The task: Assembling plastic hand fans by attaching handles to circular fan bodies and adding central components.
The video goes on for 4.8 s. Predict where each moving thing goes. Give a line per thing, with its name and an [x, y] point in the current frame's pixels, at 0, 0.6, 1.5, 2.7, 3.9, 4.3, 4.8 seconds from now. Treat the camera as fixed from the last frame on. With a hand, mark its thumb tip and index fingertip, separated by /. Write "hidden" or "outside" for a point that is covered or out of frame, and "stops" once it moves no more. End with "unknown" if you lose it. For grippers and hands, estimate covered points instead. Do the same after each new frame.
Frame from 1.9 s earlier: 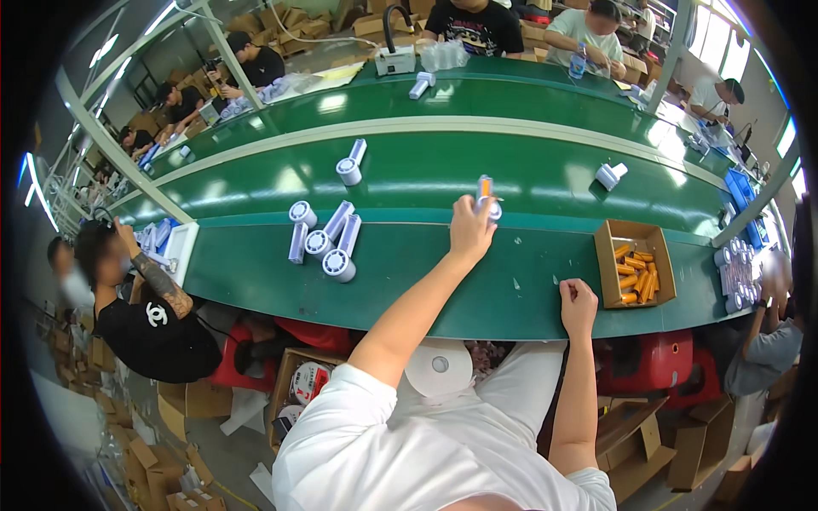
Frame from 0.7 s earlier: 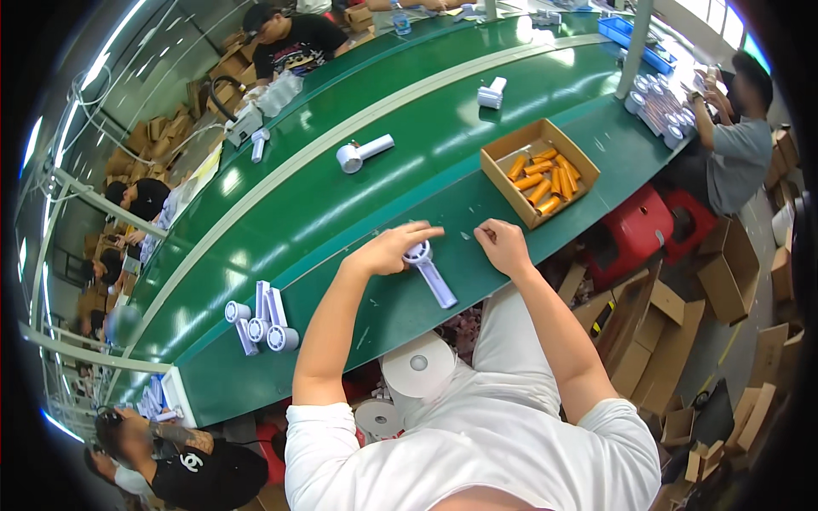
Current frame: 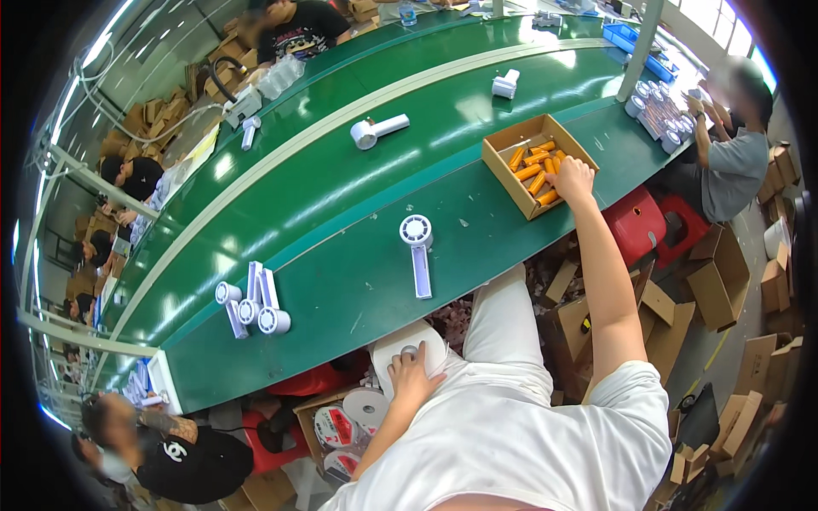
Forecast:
white tape roll: [409, 354] [405, 356] [386, 311] [376, 308] [398, 327] [420, 349] [403, 358]
orange battery with wire: [560, 167] [560, 177] [460, 313] [434, 316] [457, 252] [500, 200] [480, 216]
left hand: [443, 373]/[423, 345] [436, 385]/[424, 343] [455, 348]/[384, 303] [432, 340]/[390, 295] [449, 358]/[413, 300] [445, 391]/[439, 328] [437, 381]/[420, 350]
right hand: [548, 172]/[566, 164] [555, 165]/[549, 161] [426, 318]/[431, 313] [434, 322]/[434, 299] [462, 248]/[465, 245] [504, 197]/[499, 196] [481, 211]/[482, 205]

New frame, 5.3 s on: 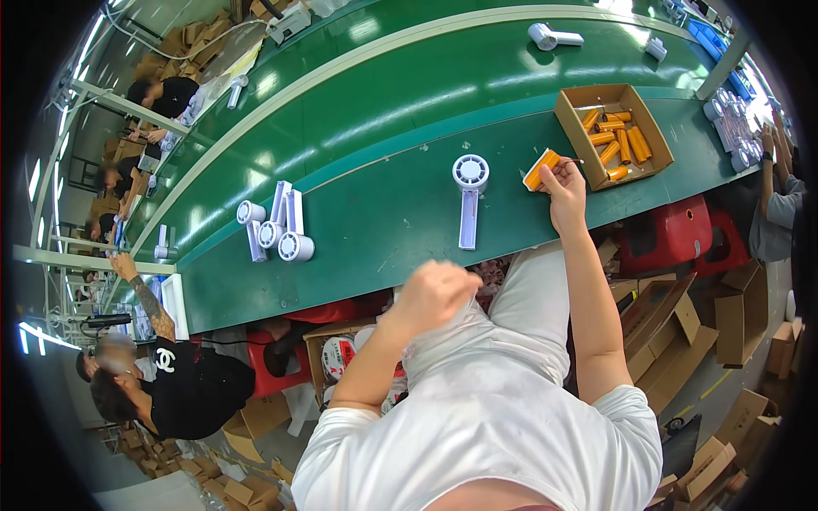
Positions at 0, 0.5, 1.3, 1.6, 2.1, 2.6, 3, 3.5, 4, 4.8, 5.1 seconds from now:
lavender hand fan: [469, 193] [493, 203] [487, 205] [475, 195] [460, 204] [455, 206] [451, 84] stops
orange battery with wire: [541, 170] [545, 171] [546, 169] [542, 171] [492, 219] [482, 217] hidden hidden hidden hidden hidden
orange battery with wire: hidden hidden hidden hidden hidden hidden hidden hidden [615, 149] [539, 185] [533, 182]
left hand: [465, 300]/[473, 284] [483, 209]/[483, 198] [491, 208]/[480, 195] [474, 179]/[473, 165] [462, 179]/[465, 171] [454, 175]/[455, 168] [462, 179]/[460, 156] [452, 173]/[454, 169] [450, 171]/[453, 170] [380, 182]/[368, 170] [315, 237]/[293, 237]
right hand: [544, 165]/[545, 159] [548, 165]/[548, 160] [549, 164]/[549, 158] [546, 166]/[547, 154] [496, 231]/[486, 205] [495, 218]/[486, 195] [536, 176]/[538, 175] [623, 133]/[629, 142] [604, 157]/[615, 145] [541, 176]/[545, 178] [535, 175]/[542, 177]

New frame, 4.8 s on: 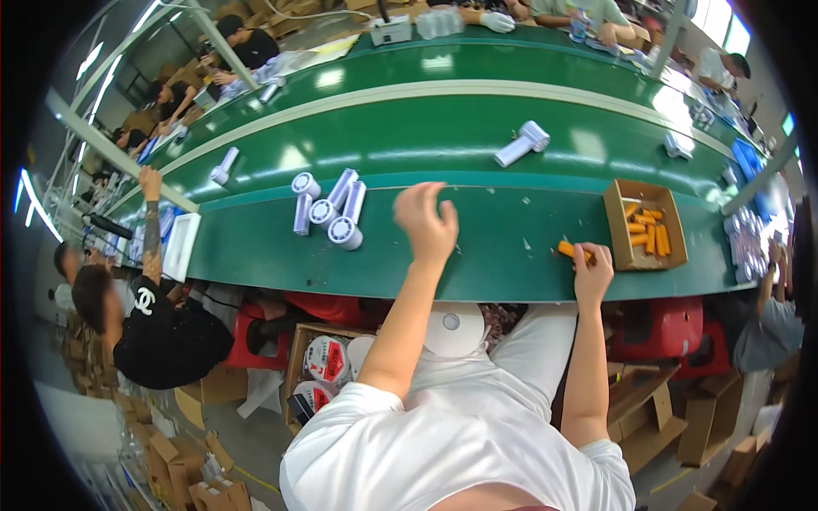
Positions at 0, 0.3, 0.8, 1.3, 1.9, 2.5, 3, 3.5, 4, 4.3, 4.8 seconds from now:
lavender hand fan: [348, 222] [351, 221] [500, 233] [518, 223] stops
white tape roll: [451, 323] [451, 323] [451, 323] [451, 323] [451, 323] [446, 329] [491, 347] [481, 285] [454, 269] [441, 268] [478, 272]
orange battery with wire: [574, 252] [570, 248] [567, 249] [560, 258] [518, 338] [576, 321] [590, 310] [544, 331] [514, 390] [576, 307] [550, 313]
left hand: [447, 204]/[442, 189] [362, 232]/[341, 224] [483, 229]/[502, 212] [520, 257]/[527, 237] [485, 321]/[499, 318] [470, 355]/[468, 328] [471, 379]/[493, 314] [505, 340]/[480, 263] [455, 289]/[455, 253] [455, 295]/[430, 236] [499, 323]/[486, 258]
right hand: [578, 245]/[581, 248] [575, 242]/[578, 246] [573, 244]/[576, 245] [552, 260]/[562, 250] [515, 349]/[516, 334] [591, 324]/[572, 309] [577, 314]/[575, 302] [511, 322]/[515, 318] [507, 354]/[515, 363] [561, 303]/[567, 291] [542, 320]/[553, 288]

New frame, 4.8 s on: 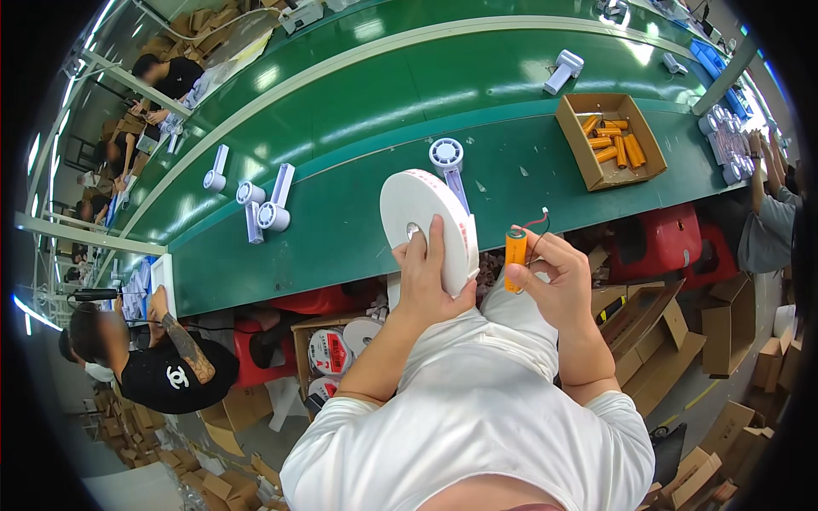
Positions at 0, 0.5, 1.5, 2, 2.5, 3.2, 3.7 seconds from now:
white tape roll: [427, 233] [435, 236] [470, 314] [415, 298] stops
orange battery with wire: [515, 259] [501, 262] [567, 168] [534, 181] [538, 182] [535, 184] [507, 193]
left hand: [466, 280]/[429, 217] [469, 290]/[454, 228] [478, 363]/[500, 294] [443, 331]/[433, 293] [441, 223]/[457, 216] [463, 160]/[458, 137] [461, 153]/[461, 138]
right hand: [507, 270]/[512, 231] [498, 269]/[505, 235] [577, 165]/[573, 159] [536, 177]/[536, 168] [537, 178]/[536, 168] [535, 181]/[535, 166] [508, 193]/[514, 168]

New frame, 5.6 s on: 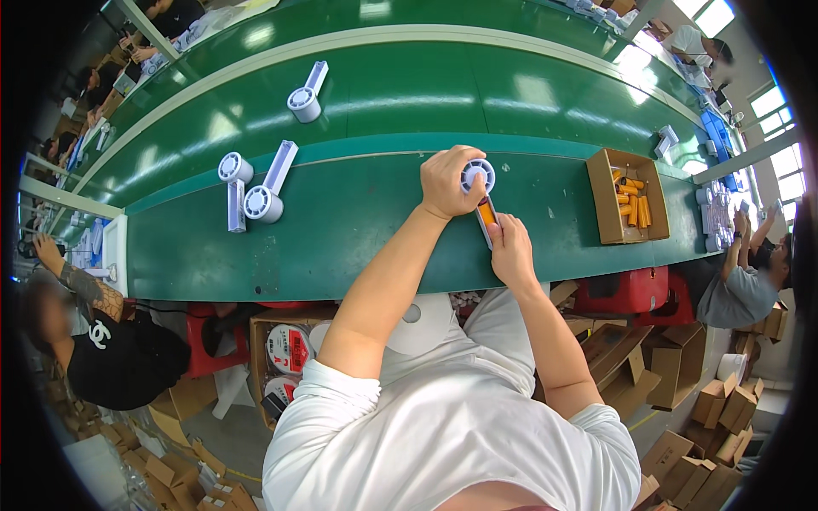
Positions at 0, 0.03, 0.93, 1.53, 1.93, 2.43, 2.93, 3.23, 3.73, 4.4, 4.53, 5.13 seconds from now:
lavender hand fan: [482, 194] [483, 193] [542, 98] [693, 167] stops
lavender hand fan: [307, 96] [307, 96] [307, 96] [434, 104] [547, 225] [515, 216] stops
white tape roll: [413, 316] [413, 316] [413, 316] [413, 316] [413, 316] [413, 316] [413, 316] [413, 316] [408, 311] [462, 297] [465, 277] [473, 266]
orange battery with wire: [488, 217] [489, 216] [601, 109] [698, 162] stops
orange battery with wire: hidden hidden hidden hidden hidden [640, 205] [634, 203] [624, 199] [628, 219] [562, 273] [563, 280] [524, 336]
left hand: [483, 170]/[481, 157] [483, 169]/[481, 156] [450, 120]/[430, 81] [392, 128]/[365, 97] [477, 225]/[511, 198] [483, 247]/[504, 224] [478, 237]/[504, 213] [475, 238]/[484, 213] [433, 339]/[429, 303] [462, 346]/[449, 251] [478, 322]/[439, 230] [506, 316]/[450, 230]
right hand: [490, 223]/[493, 215] [489, 222]/[493, 213] [557, 215]/[559, 217] [557, 214]/[558, 216] [557, 216]/[558, 216] [634, 205]/[638, 211] [634, 208]/[639, 200] [620, 208]/[628, 197] [637, 223]/[632, 207] [585, 276]/[551, 247] [579, 287]/[547, 257] [502, 345]/[511, 341]

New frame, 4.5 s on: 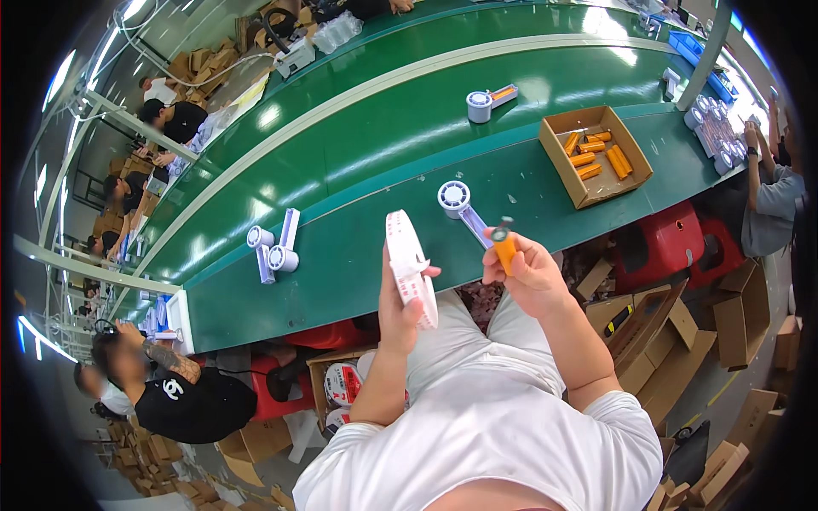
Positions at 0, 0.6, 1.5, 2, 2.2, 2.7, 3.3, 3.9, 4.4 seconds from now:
white tape roll: [410, 270] [413, 259] [416, 257] [441, 273] [444, 284] [445, 315] [428, 321] stops
orange battery with wire: [505, 250] [485, 311] [479, 268] [508, 239] [500, 238] [550, 176] [530, 192] stops
left hand: [417, 301]/[395, 241] [449, 293]/[399, 238] [461, 286]/[419, 239] [477, 316]/[442, 253] [490, 327]/[460, 263] [461, 356]/[444, 289] [459, 347]/[456, 326] [481, 230]/[476, 221] [458, 187]/[459, 177]
right hand: [517, 251]/[488, 235] [463, 323]/[473, 319] [476, 281]/[480, 248] [497, 243]/[513, 224] [488, 245]/[508, 227] [563, 169]/[561, 168] [529, 187]/[533, 184] [528, 189]/[533, 186] [530, 187]/[535, 175]

